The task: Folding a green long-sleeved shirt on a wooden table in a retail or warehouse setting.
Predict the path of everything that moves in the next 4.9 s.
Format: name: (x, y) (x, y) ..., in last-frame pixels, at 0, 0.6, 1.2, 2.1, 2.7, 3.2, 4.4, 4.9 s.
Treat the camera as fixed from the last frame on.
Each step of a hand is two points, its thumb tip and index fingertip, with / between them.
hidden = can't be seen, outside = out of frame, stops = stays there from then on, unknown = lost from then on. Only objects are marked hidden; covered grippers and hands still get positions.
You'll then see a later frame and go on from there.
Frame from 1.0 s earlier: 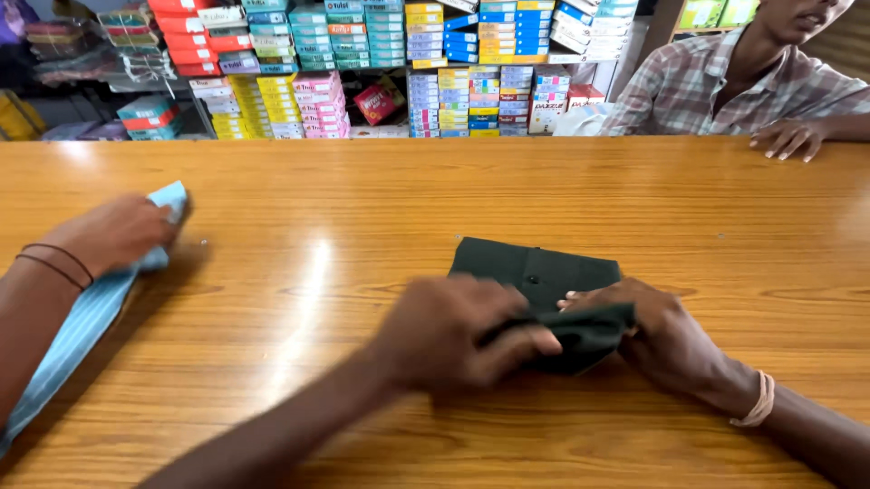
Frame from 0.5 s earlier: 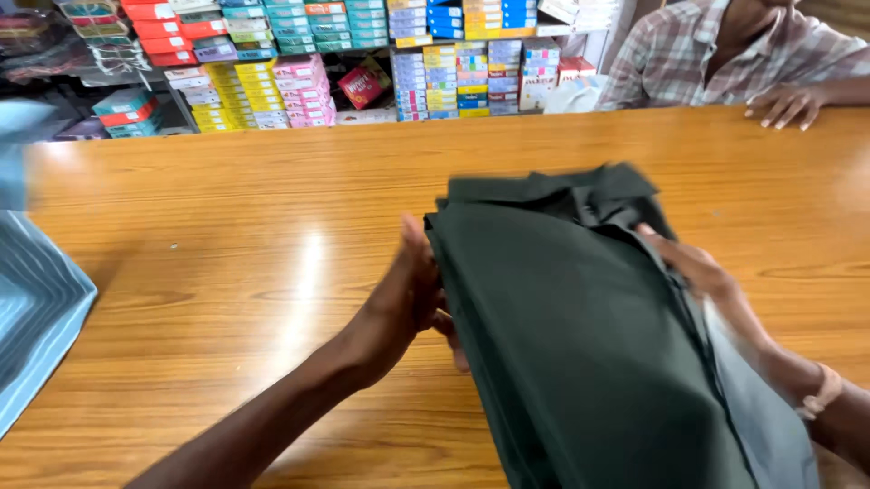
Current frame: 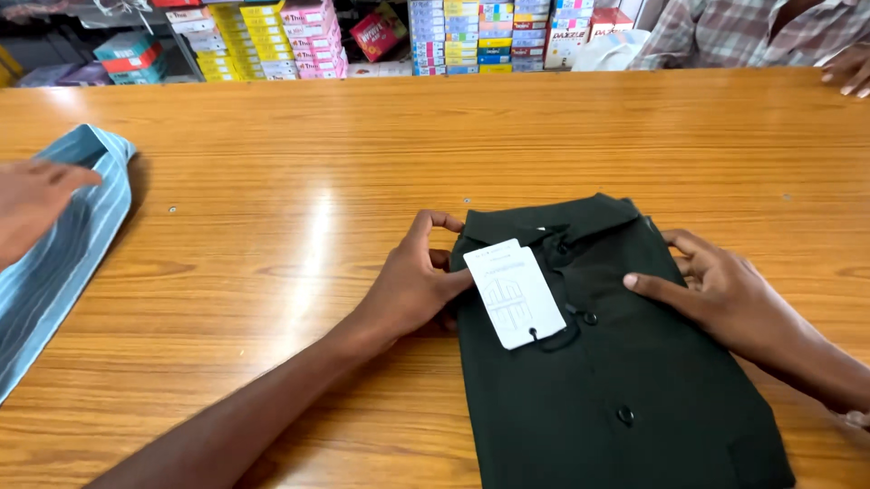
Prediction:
dark green shirt with white tag: (612, 353) (614, 384) (613, 392) (610, 359) (624, 417) (624, 412) (590, 352) (605, 374)
left hand: (488, 265)/(458, 232) (492, 307)/(517, 240) (508, 331)/(552, 295) (537, 367)/(581, 285) (489, 349)/(551, 283) (497, 354)/(558, 307) (518, 347)/(543, 283) (589, 468)/(606, 349)
right hand: (631, 279)/(664, 248) (624, 306)/(601, 238) (610, 317)/(603, 296) (607, 318)/(607, 293) (609, 328)/(601, 299) (618, 328)/(597, 273) (604, 320)/(578, 277) (606, 316)/(588, 276)

